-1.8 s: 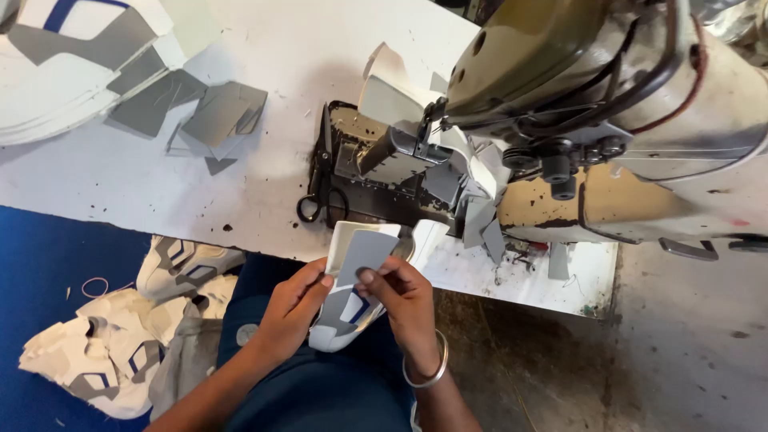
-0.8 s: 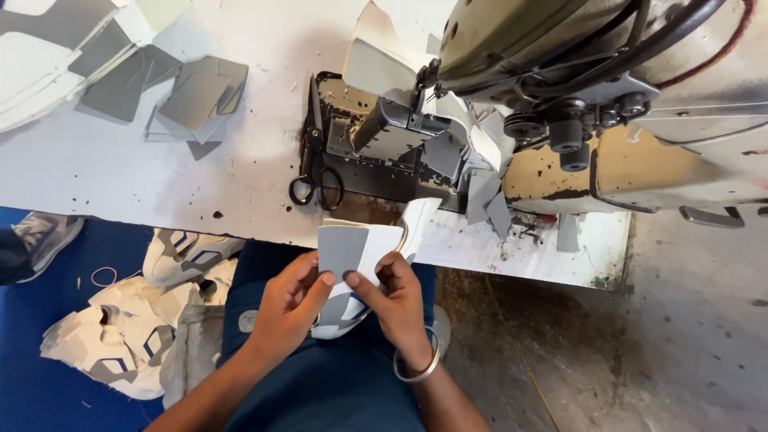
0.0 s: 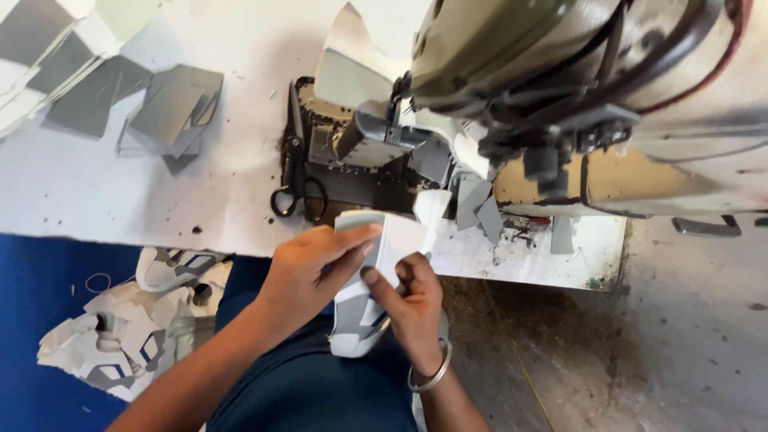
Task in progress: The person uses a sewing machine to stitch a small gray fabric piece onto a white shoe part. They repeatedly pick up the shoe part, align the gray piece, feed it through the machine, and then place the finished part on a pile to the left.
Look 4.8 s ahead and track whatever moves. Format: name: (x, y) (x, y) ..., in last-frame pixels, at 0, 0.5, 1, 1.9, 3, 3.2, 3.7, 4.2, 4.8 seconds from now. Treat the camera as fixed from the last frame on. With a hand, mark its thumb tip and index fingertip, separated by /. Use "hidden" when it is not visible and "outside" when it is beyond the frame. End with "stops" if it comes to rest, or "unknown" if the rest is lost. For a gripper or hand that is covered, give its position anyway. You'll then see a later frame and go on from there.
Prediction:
black scissors: (294, 166) (294, 166) (294, 166) (294, 166) (295, 169) (317, 180) (360, 175) (359, 177) (295, 168)
white shoe upper with blue stripes: (366, 74) (366, 74) (366, 74) (366, 74) (310, 18) (303, 10) outside outside (84, 377)
white shoe upper with blue stripes: (370, 282) (379, 194) (380, 181) (415, 145) (395, 93) stops
small gray fabric piece: (358, 240) (373, 148) (372, 130) (369, 95) (365, 87) stops
left hand: (360, 253)/(372, 225) (384, 156)/(392, 130) (370, 170)/(379, 134) (382, 133)/(386, 85) (291, 28)/outside (331, 49)/outside (309, 64)/(313, 19) (340, 45)/(340, 7) (179, 132)/(136, 104)
right hand: (370, 278)/(381, 257) (384, 190)/(394, 170) (388, 183)/(418, 163) (427, 147)/(435, 125) (278, 200)/(307, 184) (306, 209)/(326, 203) (328, 205)/(341, 204) (346, 185)/(345, 195) (297, 202)/(317, 192)

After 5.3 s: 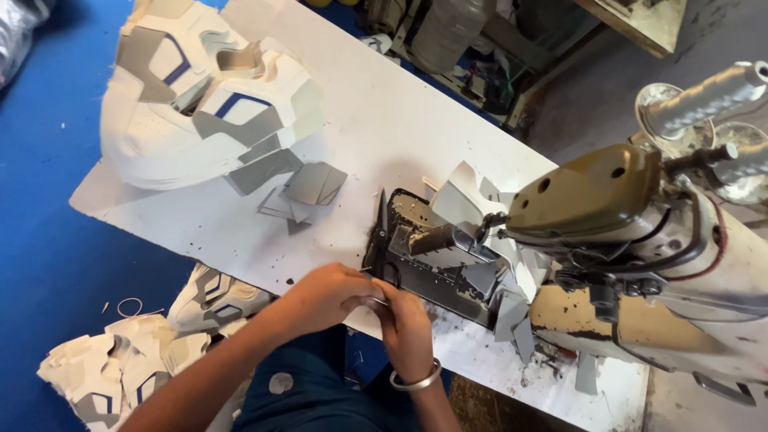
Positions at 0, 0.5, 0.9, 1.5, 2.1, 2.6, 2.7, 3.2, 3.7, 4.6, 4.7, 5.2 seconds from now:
white shoe upper with blue stripes: (198, 102) (218, 96) (194, 64) (386, 345) (389, 375) (386, 373) (386, 374) (388, 375) (397, 384) (433, 382) (432, 376) (431, 374)
small gray fabric piece: (374, 296) (402, 365) (419, 370) (483, 357) (410, 337) (401, 339) (401, 340) (398, 345) (409, 360) (444, 354) (442, 348) (433, 347)
left hand: (362, 295)/(372, 291) (211, 90)/(127, 11) (218, 59)/outside (360, 339)/(354, 306) (371, 359)/(382, 344) (374, 361)/(382, 350) (374, 361)/(382, 350) (372, 368)/(381, 353) (381, 380)/(390, 363) (446, 367)/(458, 343) (446, 361)/(453, 313) (433, 356)/(444, 324)
right hand: (373, 305)/(378, 281) (403, 354)/(398, 352) (421, 360)/(413, 351) (479, 364)/(476, 360) (412, 356)/(412, 344) (396, 360)/(404, 347) (394, 361)/(404, 349) (400, 370)/(409, 359) (406, 387)/(413, 372) (423, 384)/(442, 370) (419, 380)/(437, 363) (415, 381)/(432, 365)

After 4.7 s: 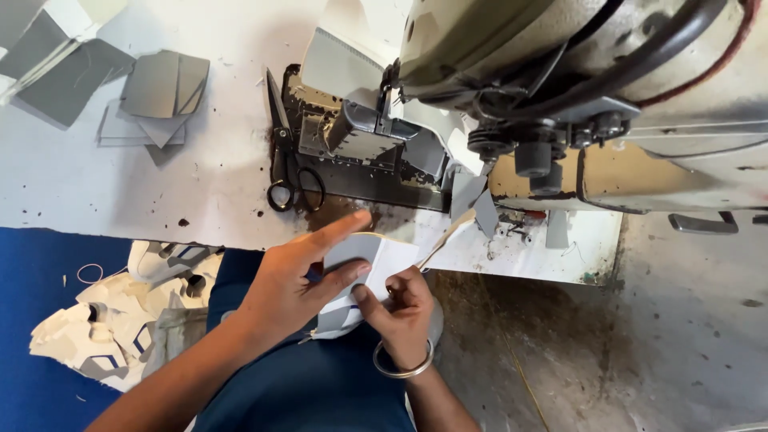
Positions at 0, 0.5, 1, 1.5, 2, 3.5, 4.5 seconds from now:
black scissors: (286, 152) (286, 152) (286, 152) (286, 152) (286, 152) (286, 152) (321, 114)
white shoe upper with blue stripes: (370, 66) (370, 66) (370, 66) (370, 66) (370, 66) (370, 66) outside
white shoe upper with blue stripes: (364, 288) (362, 285) (374, 193) (377, 175) (379, 158) (398, 54) (398, 54)
small gray fabric piece: (350, 258) (343, 259) (367, 151) (369, 125) (370, 96) (367, 52) (367, 52)
left hand: (363, 271)/(358, 213) (352, 268)/(359, 228) (378, 153)/(384, 125) (382, 123)/(386, 103) (371, 125)/(378, 81) (300, 75)/(301, 77) outside
right hand: (359, 293)/(377, 270) (354, 294)/(371, 273) (377, 187)/(392, 164) (380, 170)/(401, 149) (392, 167)/(413, 142) (374, 169)/(392, 168) (299, 144)/(302, 154)

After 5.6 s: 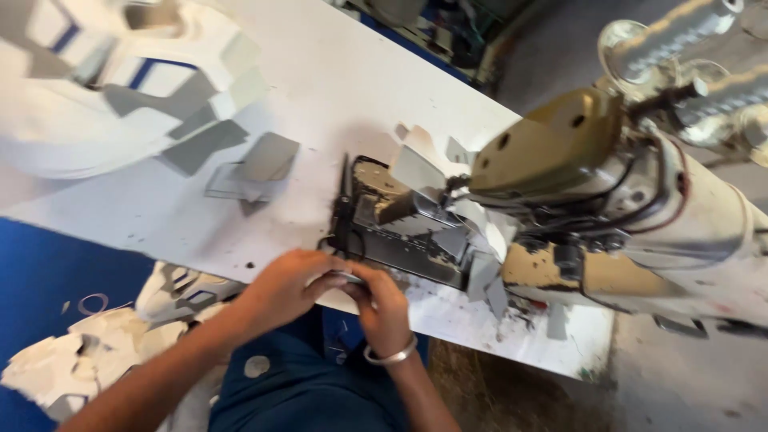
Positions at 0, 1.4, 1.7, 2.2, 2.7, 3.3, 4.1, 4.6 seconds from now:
white shoe upper with blue stripes: (108, 72) (371, 323) (367, 345) (367, 346) (368, 347) (378, 360) (417, 305) (423, 258)
small gray fabric piece: (348, 278) (431, 312) (377, 311) (364, 311) (359, 314) (364, 333) (407, 269) (416, 213)
left hand: (319, 273)/(340, 259) (327, 305)/(335, 288) (344, 332)/(354, 312) (348, 338)/(355, 327) (343, 341)/(354, 329) (373, 341)/(373, 319) (418, 278)/(429, 257) (432, 221)/(438, 206)
right hand: (349, 287)/(352, 265) (432, 331)/(431, 328) (386, 332)/(390, 317) (373, 331)/(379, 313) (370, 343)/(378, 332) (373, 363)/(378, 347) (411, 302)/(419, 288) (423, 251)/(429, 242)

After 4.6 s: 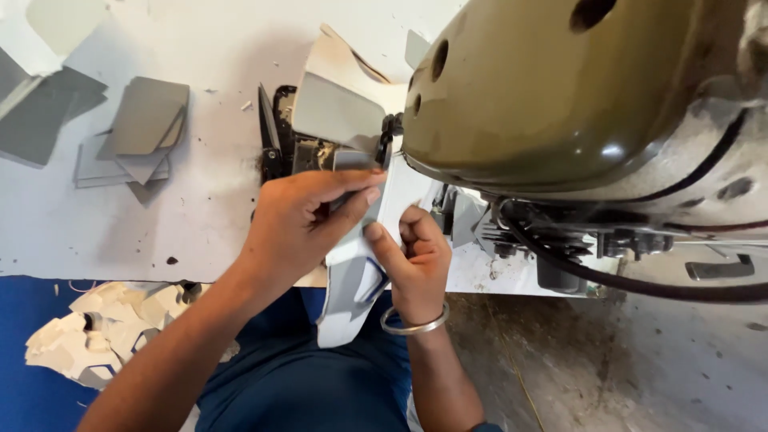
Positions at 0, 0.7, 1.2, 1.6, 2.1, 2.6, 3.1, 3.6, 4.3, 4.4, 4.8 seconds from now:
black scissors: (271, 156) (271, 156) (271, 156) (271, 156) (271, 156) (303, 213) (304, 175) (296, 179) (281, 191) stops
white shoe upper with blue stripes: (346, 90) (346, 90) (346, 90) (346, 90) (346, 90) outside outside (94, 372) stops
white shoe upper with blue stripes: (366, 252) (380, 228) (406, 195) (382, 134) (387, 105) stops
small gray fabric piece: (354, 180) (366, 139) (354, 127) (335, 121) (350, 111) stops
small gray fabric piece: hidden hidden hidden hidden hidden hidden hidden (126, 98) (322, 278) (339, 284) (362, 311)
left hand: (368, 198)/(374, 173) (365, 179)/(367, 140) (370, 171)/(372, 117) (366, 159)/(356, 104) (261, 82)/(258, 68) (294, 37)/outside (188, 24)/outside (142, 90)/(81, 62) (213, 269)/(216, 258) (22, 146)/outside outside
right hand: (373, 230)/(383, 215) (392, 220)/(416, 189) (419, 184)/(437, 157) (454, 173)/(465, 152) (312, 242)/(333, 240) (296, 272)/(305, 266) (282, 214)/(281, 225) (281, 220)/(308, 227) (306, 284)/(301, 273) (331, 288)/(329, 283) (366, 309)/(355, 306)

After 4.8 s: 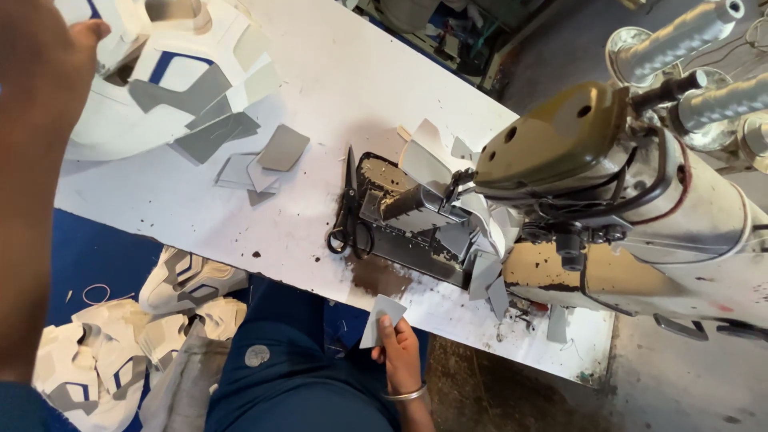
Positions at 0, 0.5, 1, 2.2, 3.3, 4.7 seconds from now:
white shoe upper with blue stripes: (138, 66) (341, 301) (355, 324) (360, 336) (376, 362) (394, 276)
small gray fabric piece: (382, 322) (454, 311) (403, 305) (361, 307) (375, 361) (416, 215)
left hand: (106, 31)/(70, 29) (292, 272)/(294, 262) (344, 313)/(355, 295) (346, 331)/(355, 321) (391, 362)/(385, 316) (431, 223)/(441, 203)
right hand: (386, 319)/(376, 318) (450, 320)/(448, 312) (413, 322)/(416, 318) (369, 336)/(373, 323) (386, 389)/(393, 378) (419, 250)/(426, 238)

